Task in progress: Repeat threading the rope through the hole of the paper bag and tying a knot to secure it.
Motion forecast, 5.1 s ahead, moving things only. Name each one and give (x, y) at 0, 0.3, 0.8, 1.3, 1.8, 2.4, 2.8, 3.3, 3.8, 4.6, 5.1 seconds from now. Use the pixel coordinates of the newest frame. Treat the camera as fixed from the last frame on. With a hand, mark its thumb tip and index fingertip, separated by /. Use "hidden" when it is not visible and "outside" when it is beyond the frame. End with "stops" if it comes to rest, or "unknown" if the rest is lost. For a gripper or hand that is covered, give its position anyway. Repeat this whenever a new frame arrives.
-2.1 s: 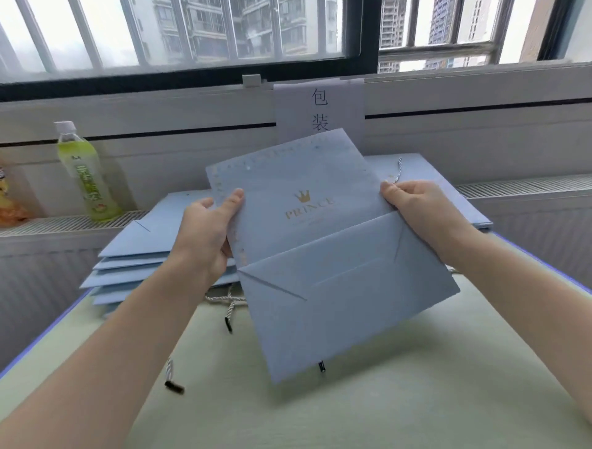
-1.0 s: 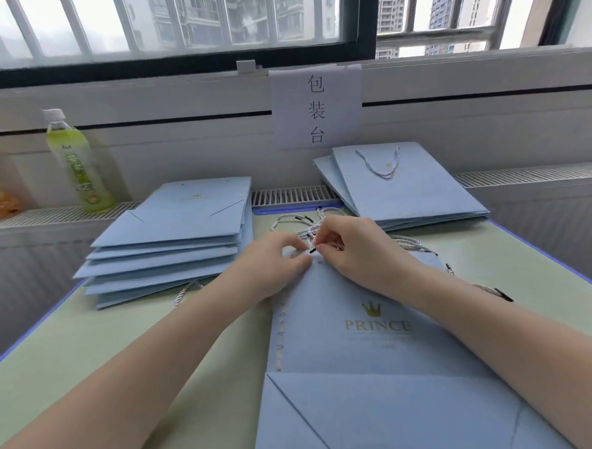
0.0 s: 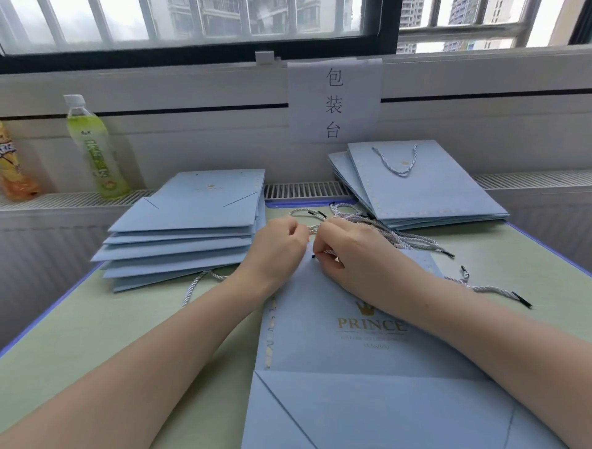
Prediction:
light blue paper bag: (375, 366) (375, 374) (372, 370) (380, 379) (363, 359) (329, 348) (342, 353) (342, 353) (345, 357) (350, 369) (352, 371)
silver twisted rope with black tips: (393, 241) (378, 235) (325, 247) (329, 248) (317, 248) (342, 196) (329, 193) (281, 142) (337, 300) (325, 304) (323, 304)
left hand: (298, 227)/(298, 244) (311, 215)/(297, 247) (306, 200)/(291, 240) (310, 201)/(291, 248) (304, 211)/(273, 233) (224, 213)/(222, 223) (349, 201)/(348, 212) (260, 141)/(281, 174) (320, 245)/(328, 234) (309, 237)/(310, 243) (314, 243)/(318, 243)
right hand: (327, 250)/(325, 254) (308, 254)/(313, 259) (307, 254)/(300, 242) (300, 262)/(305, 235) (318, 246)/(314, 244) (362, 169)/(360, 174) (329, 189)/(330, 182) (359, 188)/(342, 202) (357, 230)/(352, 232) (326, 242)/(318, 243) (330, 235)/(317, 237)

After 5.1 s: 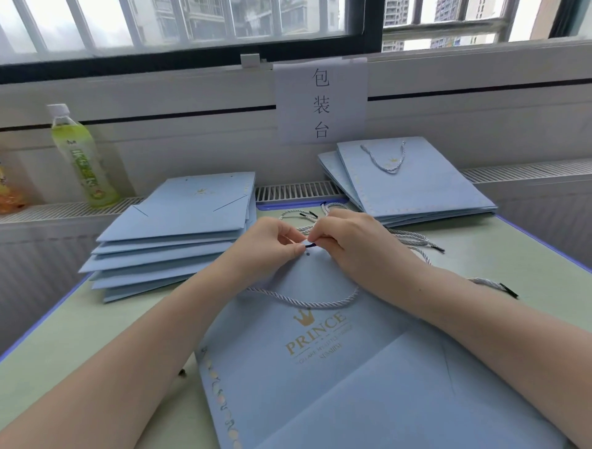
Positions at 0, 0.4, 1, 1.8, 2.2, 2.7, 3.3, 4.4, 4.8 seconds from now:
light blue paper bag: (347, 370) (346, 374) (351, 379) (357, 384) (353, 383) (349, 388) (351, 394) (368, 355) (336, 303)
silver twisted rope with black tips: (316, 305) (315, 309) (318, 319) (325, 324) (321, 316) (316, 322) (309, 332) (355, 206) (345, 226)
left hand: (305, 244)/(309, 244) (299, 240)/(305, 240) (305, 235)/(308, 237) (317, 248)/(318, 247) (319, 250)/(321, 249) (310, 237)/(307, 248) (307, 239)/(301, 249) (301, 234)/(303, 232) (253, 187)/(259, 190)
right hand: (320, 235)/(307, 238) (328, 248)/(323, 251) (316, 233)/(322, 240) (315, 232)/(324, 245) (318, 235)/(307, 241) (308, 245)/(302, 245) (298, 255)/(298, 249) (374, 162)/(360, 161) (383, 155)/(372, 159)

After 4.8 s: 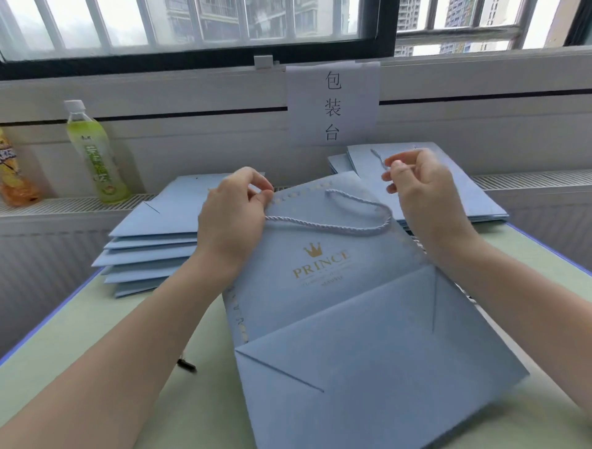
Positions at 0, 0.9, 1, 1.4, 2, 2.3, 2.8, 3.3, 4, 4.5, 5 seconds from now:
light blue paper bag: (347, 305) (360, 231) (366, 221) (355, 236) (337, 259) (331, 288) (321, 291) (369, 338) (380, 356) (377, 359) (377, 359)
silver twisted rope with black tips: (356, 230) (374, 181) (371, 163) hidden hidden hidden hidden hidden hidden hidden hidden
silver twisted rope with black tips: hidden hidden hidden hidden hidden hidden (414, 264) (328, 180) (325, 232) (333, 231) (325, 234)
left hand: (266, 188)/(272, 191) (294, 206)/(281, 198) (298, 207)/(286, 197) unknown
right hand: (397, 159)/(386, 164) (415, 161)/(396, 172) unknown

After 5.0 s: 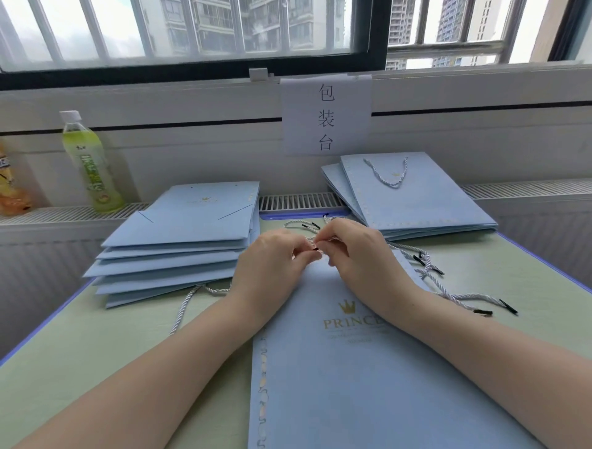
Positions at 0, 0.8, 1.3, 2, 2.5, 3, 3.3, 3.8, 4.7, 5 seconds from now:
light blue paper bag: (370, 370) (370, 372) (380, 374) (374, 384) (371, 384) (372, 355) (373, 344) (392, 342) (368, 336) (364, 356)
silver twisted rope with black tips: (317, 244) (389, 243) (396, 242) (388, 245) (381, 250) (332, 217) (347, 209) (346, 244) (365, 186) (337, 228)
left hand: (319, 244)/(320, 251) (298, 238)/(302, 246) (305, 241)/(321, 235) (301, 215)/(293, 253) (304, 230)/(285, 261) (296, 215)/(270, 249) (289, 223)/(264, 244) (297, 213)/(289, 244) (272, 227)/(257, 241) (269, 238)/(253, 251)
right hand: (321, 241)/(316, 244) (323, 242)/(320, 243) (318, 240)/(316, 243) (297, 257)/(299, 254) (298, 259)/(291, 253) (338, 197)/(335, 203) (340, 200)/(337, 204) (336, 241)/(323, 222) (384, 166)/(376, 189) (361, 212)/(358, 228)

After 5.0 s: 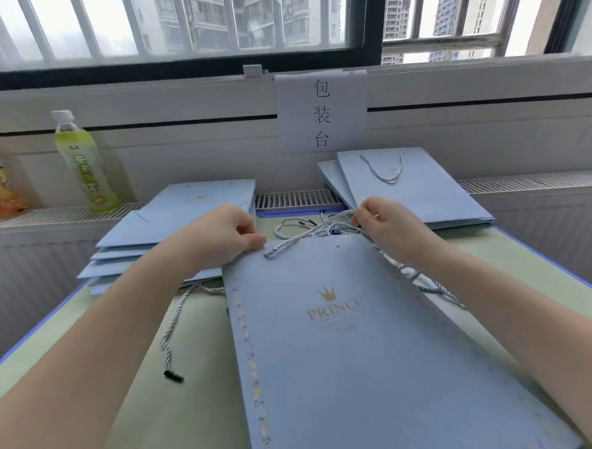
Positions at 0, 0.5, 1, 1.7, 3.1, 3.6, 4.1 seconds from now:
light blue paper bag: (361, 352) (319, 390) (319, 390) (319, 399) (316, 400) (309, 404) (315, 404)
silver twisted rope with black tips: (333, 225) (321, 234) (322, 217) (329, 284) (326, 289) (300, 292) (297, 297)
left hand: (264, 236)/(249, 249) (319, 244)/(315, 237) (307, 220)/(312, 239) (325, 250)/(316, 254) (327, 264)/(309, 267) (317, 280)/(306, 281) (290, 259)/(288, 273)
right hand: (356, 208)/(354, 224) (327, 234)/(329, 250) (347, 214)/(341, 226) (329, 232)/(313, 235) (311, 248)/(314, 248) (305, 256)/(307, 260) (296, 271)/(292, 272)

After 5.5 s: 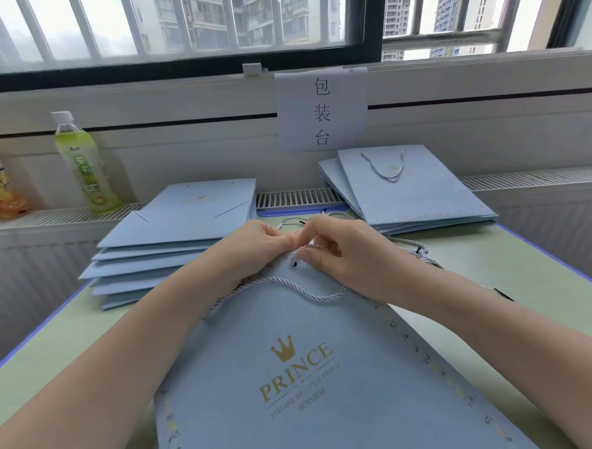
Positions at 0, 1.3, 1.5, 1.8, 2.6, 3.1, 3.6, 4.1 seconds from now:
light blue paper bag: (324, 403) (336, 386) (334, 376) (330, 360) (359, 215) (307, 186) (400, 178) (399, 180)
silver twisted rope with black tips: (301, 291) (324, 238) (320, 243) (315, 239) (353, 188) (284, 170) (384, 168) (386, 169)
left hand: (321, 231)/(295, 266) (304, 211)/(269, 235) (291, 199)/(255, 228) (280, 182)/(248, 224) (295, 215)/(296, 227) (253, 198)/(264, 201) (268, 233)/(261, 216) (251, 225)/(245, 205)
right hand: (297, 251)/(297, 248) (331, 182)/(325, 183) (327, 189)/(324, 198) (328, 245)/(346, 258) (419, 174)/(406, 189) (323, 214)/(310, 221) (406, 205)/(404, 209) (413, 209)/(409, 207)

